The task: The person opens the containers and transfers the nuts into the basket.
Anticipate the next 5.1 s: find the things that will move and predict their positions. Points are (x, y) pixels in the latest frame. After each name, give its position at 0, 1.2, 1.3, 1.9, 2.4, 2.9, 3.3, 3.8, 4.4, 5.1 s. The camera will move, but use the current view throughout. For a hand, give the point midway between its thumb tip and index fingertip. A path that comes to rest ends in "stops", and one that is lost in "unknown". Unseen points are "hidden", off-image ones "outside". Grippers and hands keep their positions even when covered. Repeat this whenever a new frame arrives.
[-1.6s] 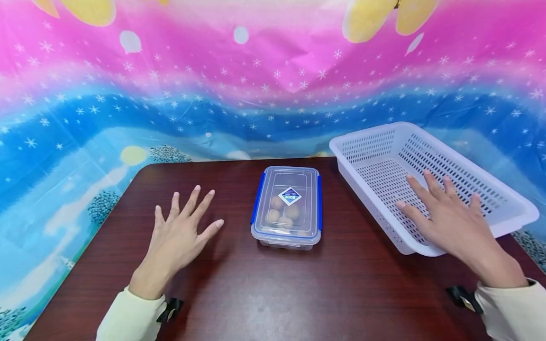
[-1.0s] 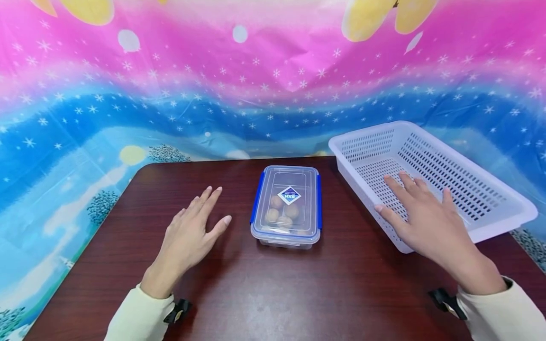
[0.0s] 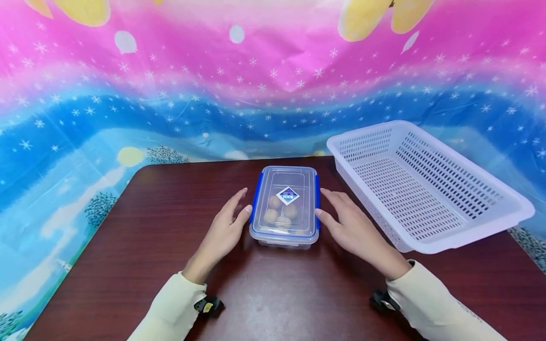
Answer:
left hand: (251, 197) (262, 188) stops

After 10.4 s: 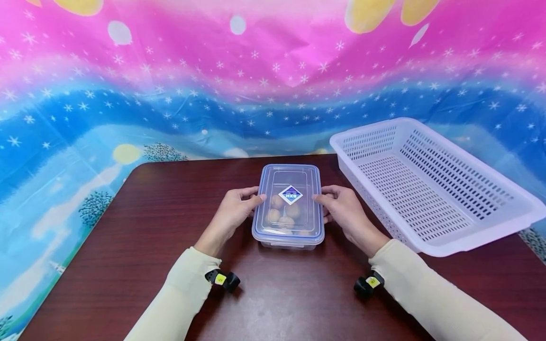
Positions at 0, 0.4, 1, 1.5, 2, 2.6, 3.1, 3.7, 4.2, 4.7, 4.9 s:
clear plastic lid with blue seal: (289, 201) (289, 200) (286, 195) (289, 186) (291, 175) (291, 166) (294, 168) (296, 184) (291, 191) (271, 203) (254, 211)
left hand: (265, 192) (265, 191) (261, 187) (261, 180) (261, 173) (259, 170) (259, 174) (258, 181) (257, 181) (237, 195) (223, 200)
right hand: (318, 193) (319, 192) (317, 186) (319, 180) (324, 172) (325, 173) (326, 177) (333, 179) (329, 181) (309, 191) (292, 198)

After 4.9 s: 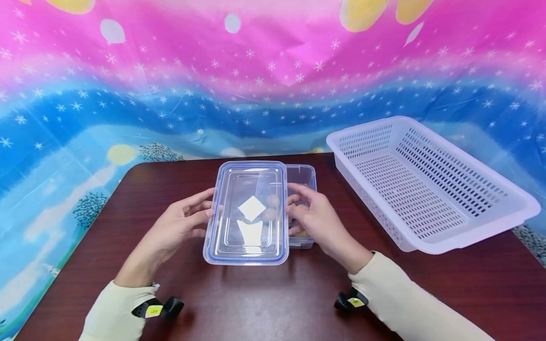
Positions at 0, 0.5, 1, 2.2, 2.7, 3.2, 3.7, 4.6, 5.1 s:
clear plastic lid with blue seal: (250, 210) (212, 221) (188, 233) (188, 238) stops
left hand: (219, 200) (179, 211) (158, 226) (160, 232) (163, 224) (202, 210) (247, 211) (267, 214) unknown
right hand: (289, 197) (247, 206) (222, 218) (214, 232) (217, 227) (242, 208) (269, 194) (270, 194) (270, 199)

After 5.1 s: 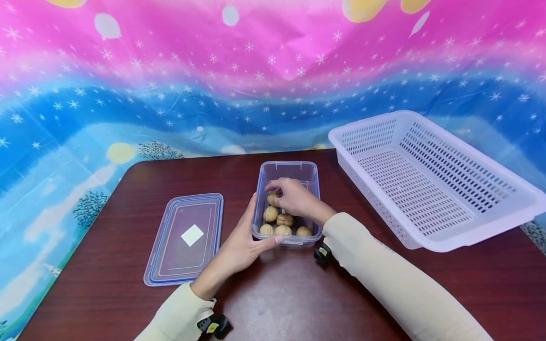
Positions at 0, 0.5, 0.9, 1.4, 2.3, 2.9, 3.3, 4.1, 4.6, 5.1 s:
small walnut: (273, 199) (274, 199) (274, 198) (275, 186) (319, 147) (367, 140) (373, 154) (373, 175) stops
right hand: (271, 197) (271, 199) (272, 198) (274, 185) (315, 145) (368, 138) (375, 153) (374, 174) (382, 168) (380, 150)

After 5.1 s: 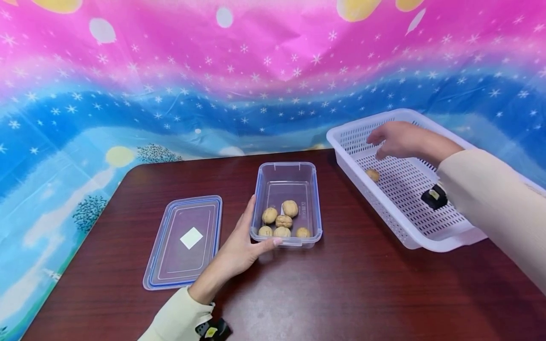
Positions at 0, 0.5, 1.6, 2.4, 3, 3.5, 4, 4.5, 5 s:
oval walnut: (270, 215) (270, 215) (270, 215) (270, 215) (267, 216) (268, 216) (268, 215) (268, 198) (283, 158)
right hand: (378, 149) (333, 173) (277, 205) (269, 209) (267, 217) (267, 217) (267, 217) (266, 199) (281, 158)

